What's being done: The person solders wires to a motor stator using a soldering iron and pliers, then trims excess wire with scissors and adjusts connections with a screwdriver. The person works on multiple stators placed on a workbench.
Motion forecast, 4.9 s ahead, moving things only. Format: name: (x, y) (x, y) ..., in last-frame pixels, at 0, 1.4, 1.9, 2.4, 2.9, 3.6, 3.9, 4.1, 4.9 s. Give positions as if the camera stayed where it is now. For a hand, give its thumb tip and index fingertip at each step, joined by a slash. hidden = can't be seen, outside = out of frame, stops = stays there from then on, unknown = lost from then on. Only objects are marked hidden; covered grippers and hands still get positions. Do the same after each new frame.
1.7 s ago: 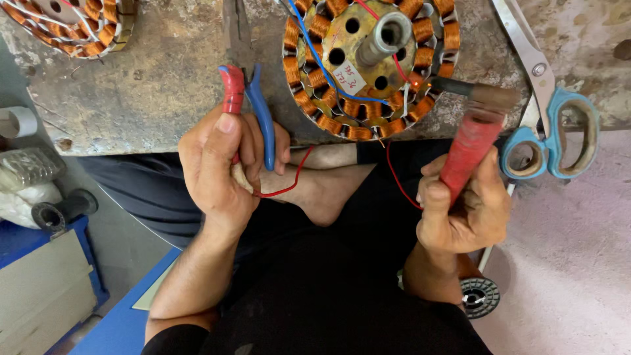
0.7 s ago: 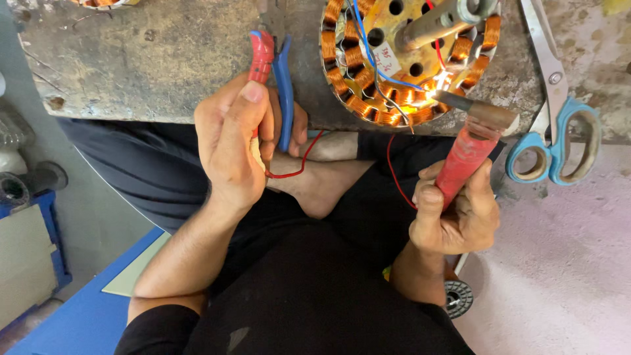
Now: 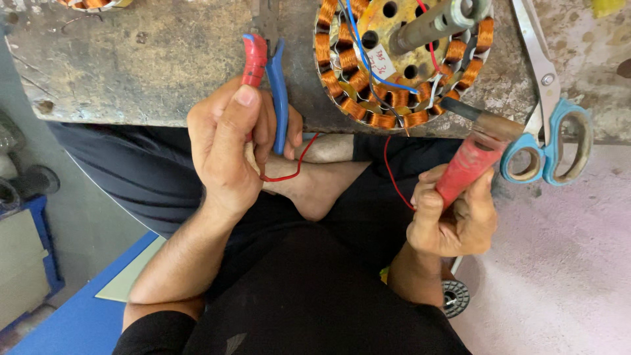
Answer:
red-handled soldering iron: (467, 166) (443, 194) (442, 193) (444, 191) (469, 222) (444, 196) stops
right hand: (433, 191)/(495, 175) (415, 206)/(467, 200) (418, 202)/(468, 201) (418, 203)/(467, 201) (432, 220)/(496, 244) (418, 205)/(465, 205) (419, 203)/(464, 203) (417, 211)/(465, 214) (417, 204)/(463, 206)

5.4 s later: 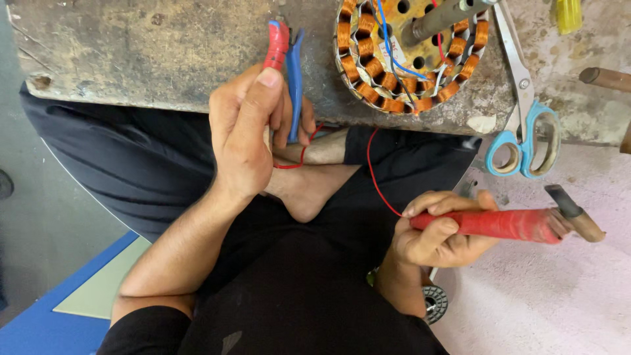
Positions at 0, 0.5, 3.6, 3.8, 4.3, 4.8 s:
red and blue handled pliers: (286, 35) (246, 105) outside outside (221, 108) (266, 92)
red-handled soldering iron: (498, 224) (483, 251) outside outside (380, 175) (512, 110)
left hand: (264, 75)/(276, 130) (208, 196)/(271, 200) unknown
right hand: (451, 221)/(491, 198) (424, 231)/(424, 220) outside (603, 268)/(618, 193) (299, 160)/(332, 118) (375, 109)/(386, 97)

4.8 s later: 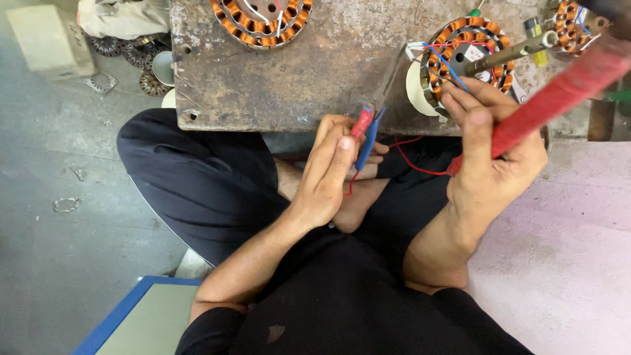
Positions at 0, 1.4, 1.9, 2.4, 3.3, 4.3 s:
red and blue handled pliers: (371, 116) (379, 82) (382, 75) (382, 75) (382, 74) (378, 71)
red-handled soldering iron: (552, 99) (522, 140) (492, 137) (499, 134) (494, 133) (487, 144)
left hand: (347, 138)/(367, 141) (364, 94)/(363, 121) (370, 81)/(361, 113) stops
right hand: (478, 109)/(471, 106) (500, 163)/(537, 151) (474, 157)/(509, 142) (478, 156)/(512, 142) (473, 156)/(508, 140) (467, 161)/(506, 147)

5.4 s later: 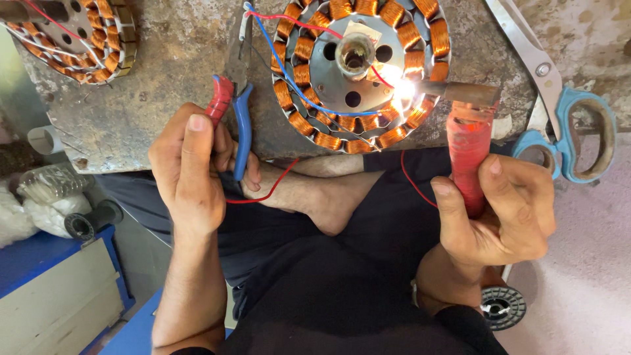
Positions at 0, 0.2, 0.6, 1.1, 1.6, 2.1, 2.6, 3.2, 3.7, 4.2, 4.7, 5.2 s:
red and blue handled pliers: (234, 87) (234, 86) (232, 84) (236, 89) (231, 94) (231, 96) (229, 92) (230, 95) (231, 95) (224, 95) stops
red-handled soldering iron: (468, 150) (468, 150) (533, 195) (460, 166) (461, 166) (459, 163) (523, 203) (458, 164) (492, 183) (450, 196) (445, 192) (447, 191)
right hand: (437, 179)/(491, 166) (437, 177)/(491, 167) (466, 201)/(539, 196) (428, 188)/(478, 179) (431, 189)/(483, 180) (429, 191)/(482, 184) (462, 212)/(531, 222) (427, 187)/(476, 180) (449, 203)/(508, 213) (422, 209)/(459, 220) (417, 206)/(453, 216) (419, 204)/(454, 214)

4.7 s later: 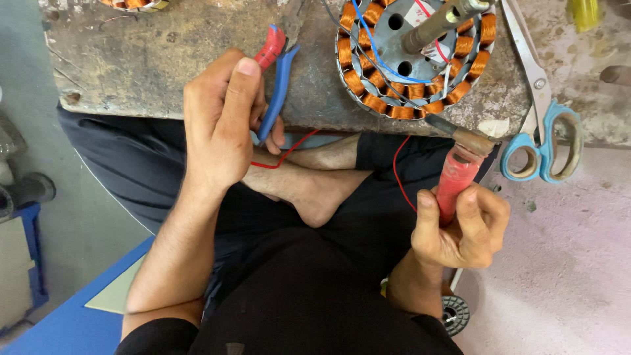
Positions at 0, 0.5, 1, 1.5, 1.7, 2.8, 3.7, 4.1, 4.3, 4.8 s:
red and blue handled pliers: (282, 45) (283, 47) (282, 48) (284, 45) (284, 45) (283, 50) (281, 56) (281, 56) (240, 57) outside
red-handled soldering iron: (456, 177) (459, 177) (459, 178) (461, 177) (460, 176) (478, 191) (482, 186) (532, 251) (508, 257) outside
left hand: (246, 60)/(253, 108) (247, 60)/(254, 108) (247, 61)/(254, 109) (249, 59)/(255, 106) (249, 60)/(256, 107) (241, 67)/(253, 112) (244, 68)/(257, 113) (240, 78)/(255, 119) (211, 115)/(246, 130) outside
right hand: (424, 192)/(467, 196) (425, 190)/(468, 195) (428, 192)/(470, 196) (428, 191)/(471, 195) (426, 191)/(468, 195) (442, 201)/(487, 210) (446, 200)/(488, 209) (473, 235)/(545, 227) (456, 239)/(470, 223) outside/(570, 238)

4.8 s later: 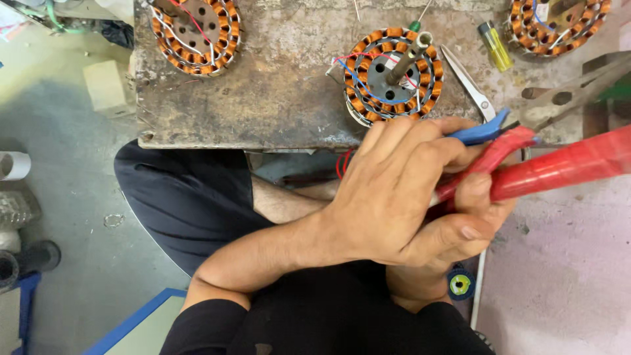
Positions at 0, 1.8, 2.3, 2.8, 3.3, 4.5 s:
red and blue handled pliers: (505, 133) (545, 121) (573, 133) (573, 125) (540, 124) (440, 134)
red-handled soldering iron: (562, 166) (568, 159) (598, 173) (615, 160) (590, 152) (488, 152)
copper-wound stator with brown hub and white wire: (195, 30) (190, 50) (414, 89) (419, 80) (406, 86) (374, 88)
left hand: (487, 231)/(453, 153) (185, 20)/(172, 16) (416, 64)/(406, 51) (428, 61)/(414, 54) (431, 62)/(415, 51) (297, 83)/(288, 49)
right hand: (482, 184)/(451, 157) (523, 164)/(499, 148) (549, 173)/(515, 159) (550, 168)/(517, 158) (521, 165)/(491, 156) (430, 190)/(412, 173)

